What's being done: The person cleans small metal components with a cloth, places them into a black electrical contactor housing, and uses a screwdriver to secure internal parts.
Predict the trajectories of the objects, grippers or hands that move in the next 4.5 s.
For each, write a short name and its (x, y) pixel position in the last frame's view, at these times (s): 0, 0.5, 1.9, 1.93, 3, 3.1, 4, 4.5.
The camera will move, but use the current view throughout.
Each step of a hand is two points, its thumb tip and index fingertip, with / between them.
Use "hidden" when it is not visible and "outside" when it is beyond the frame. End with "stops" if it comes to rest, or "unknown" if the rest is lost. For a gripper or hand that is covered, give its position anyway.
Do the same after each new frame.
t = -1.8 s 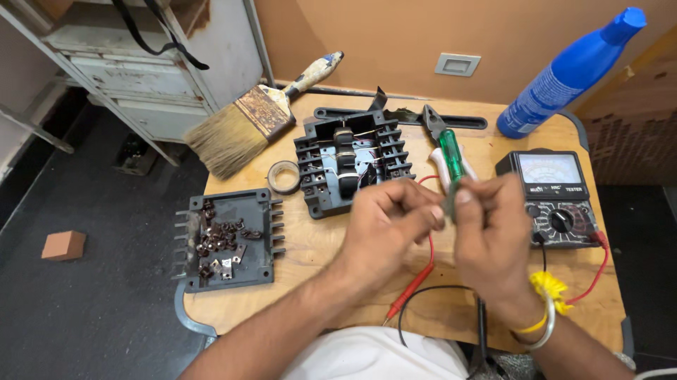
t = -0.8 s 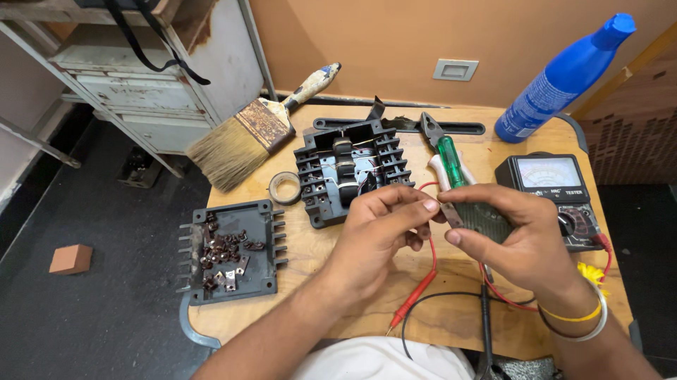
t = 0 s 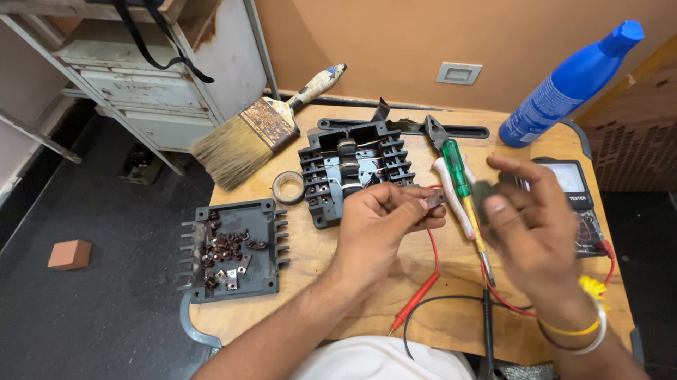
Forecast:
small metal contact strip: (435, 199) (432, 210) (445, 212) (444, 211) (384, 211) (383, 213) (407, 211) hidden
gray-green abrasive disc fragment: (484, 201) (439, 214) (460, 205) (459, 205) (409, 229) (405, 231) (440, 251) (440, 251)
gray patterned cloth: (526, 372) (526, 372) (526, 372) (526, 372) (526, 372) (526, 372) (526, 372) (517, 323)
left hand: (419, 201)/(422, 212) (426, 203)/(428, 208) (433, 211)/(436, 220) (432, 208)/(433, 217) (370, 210)/(376, 218) (369, 211)/(375, 220) (391, 212)/(397, 217) (447, 215)/(453, 217)
right hand: (495, 203)/(497, 167) (452, 215)/(464, 212) (474, 203)/(485, 201) (471, 205)/(482, 203) (414, 226)/(419, 210) (411, 239)/(420, 218) (632, 338)/(637, 321) (470, 256)/(455, 230)

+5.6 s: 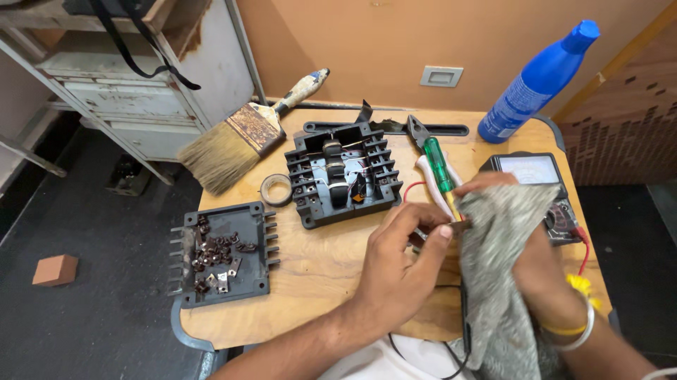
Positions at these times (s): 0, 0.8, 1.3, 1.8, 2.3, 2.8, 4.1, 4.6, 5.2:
small metal contact strip: (458, 226) hidden hidden hidden hidden (427, 222) (382, 207) (392, 204) (411, 212)
gray-green abrasive disc fragment: (415, 238) (415, 238) (415, 238) (415, 238) (415, 238) (415, 238) (415, 238) (409, 234) (427, 226)
gray patterned cloth: (502, 269) (490, 292) (483, 298) (478, 301) (476, 302) (503, 330) (510, 335) (500, 342) (500, 342)
left hand: (441, 231)/(442, 227) (476, 280)/(452, 286) (453, 235)/(448, 223) (450, 232)/(445, 220) (447, 233)/(444, 233) (414, 217)/(418, 223) (373, 215)/(377, 218) (383, 213)/(390, 216) (400, 217)/(406, 217)
right hand: (476, 221)/(471, 198) (484, 219)/(472, 213) (467, 233)/(458, 220) (469, 238)/(455, 221) (461, 248)/(455, 230) (564, 351)/(509, 318) outside/(574, 362) (412, 249)/(418, 221) (432, 209)/(438, 231)

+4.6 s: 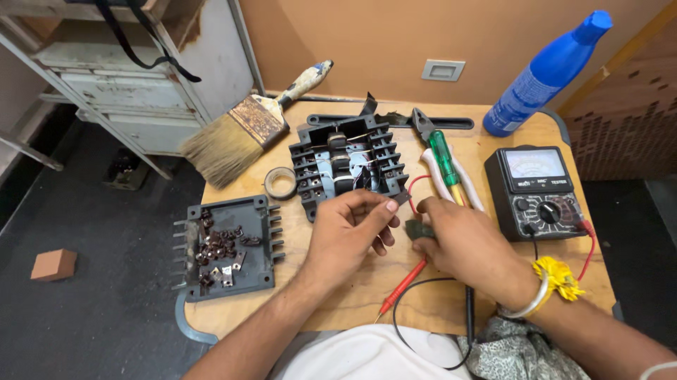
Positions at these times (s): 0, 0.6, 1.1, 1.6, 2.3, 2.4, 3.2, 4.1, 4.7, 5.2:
small metal contact strip: (399, 198) (418, 207) (426, 204) (395, 216) (394, 231) (395, 232) (396, 235) stops
gray-green abrasive disc fragment: (419, 229) (438, 222) (430, 208) (425, 254) (440, 267) stops
green-handled screwdriver with yellow shaft: (454, 190) (454, 190) (454, 190) (454, 190) (451, 191) (454, 188) (492, 198) (491, 213) (482, 213) (496, 211)
left hand: (390, 207)/(397, 211) (407, 211)/(413, 212) (420, 211)/(424, 207) (383, 224)/(384, 222) (389, 240)/(379, 236) (389, 239)/(378, 234) (386, 237)/(387, 234) (385, 239)/(380, 242) stops
right hand: (417, 244)/(424, 215) (439, 203)/(444, 226) (437, 199)/(444, 212) (423, 251)/(434, 252) (441, 202)/(462, 197) (447, 196)/(466, 193) (585, 162)/(531, 204) (601, 179)/(554, 214) (581, 180)/(541, 208) (592, 174)/(557, 205)

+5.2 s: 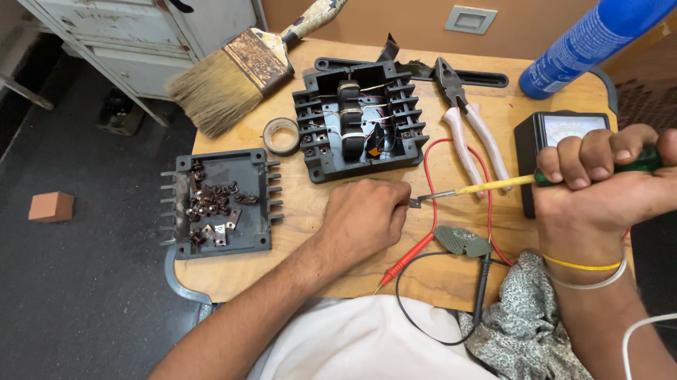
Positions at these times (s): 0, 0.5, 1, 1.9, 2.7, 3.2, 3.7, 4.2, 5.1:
green-handled screwdriver with yellow shaft: (537, 178) (539, 180) (536, 178) (554, 186) (534, 179) (527, 180) (535, 179) (541, 179) (533, 180)
right hand: (673, 140)/(618, 176) (675, 147)/(619, 181) (669, 145)/(617, 180) (673, 151)/(644, 181) (670, 141)/(617, 177) (658, 142)/(607, 176) (670, 144)/(617, 177) (670, 143)/(623, 176) (666, 144)/(614, 177)

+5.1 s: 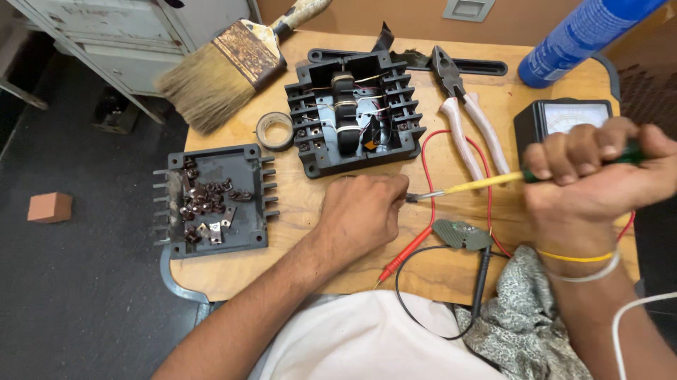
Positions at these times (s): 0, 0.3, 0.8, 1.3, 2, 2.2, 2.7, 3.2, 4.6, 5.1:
small metal contact strip: (410, 197) (409, 198) (407, 198) (391, 194) (403, 191) (405, 193) stops
green-handled screwdriver with yellow shaft: (527, 174) (528, 177) (521, 177) (560, 184) (524, 191) (522, 194) (520, 186) (531, 184) (526, 182) (520, 182)
left hand: (396, 200)/(395, 201) (389, 201)/(394, 202) (393, 201)/(391, 198) (392, 208)/(388, 190) (407, 205)/(397, 182) (401, 197)/(398, 190) (400, 196)/(396, 197) stops
right hand: (660, 134)/(607, 169) (660, 138)/(605, 173) (656, 140)/(604, 175) outside/(641, 208) (656, 196)/(599, 217) (648, 195)/(595, 214) (643, 174)/(597, 187) (632, 158)/(606, 186) (632, 155)/(602, 187) (643, 163)/(596, 184)

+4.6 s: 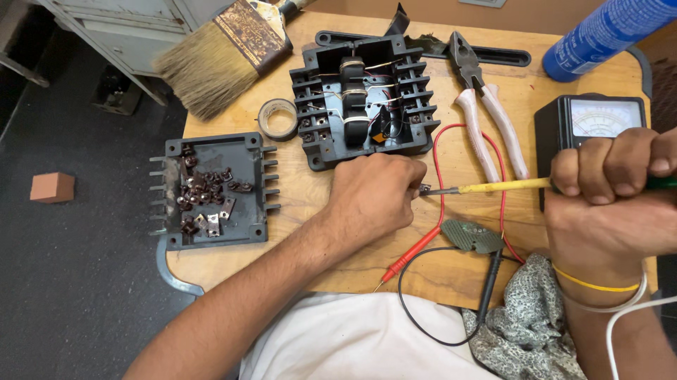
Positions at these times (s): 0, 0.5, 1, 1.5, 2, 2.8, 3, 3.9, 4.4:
green-handled screwdriver with yellow shaft: (554, 183) (549, 182) (564, 184) (564, 188) (567, 158) (564, 148) (571, 156) (558, 159) (524, 130)
left hand: (405, 192)/(409, 192) (403, 193)/(410, 192) (402, 198)/(410, 193) (424, 198)/(409, 190) (418, 194)/(418, 191) (409, 192)/(407, 194) stops
right hand: outside/(643, 192) outside/(639, 189) outside/(647, 198) outside/(645, 214) (676, 119)/(646, 160) (669, 96)/(649, 133) (672, 106)/(659, 145) outside/(649, 154) (635, 58)/(604, 78)

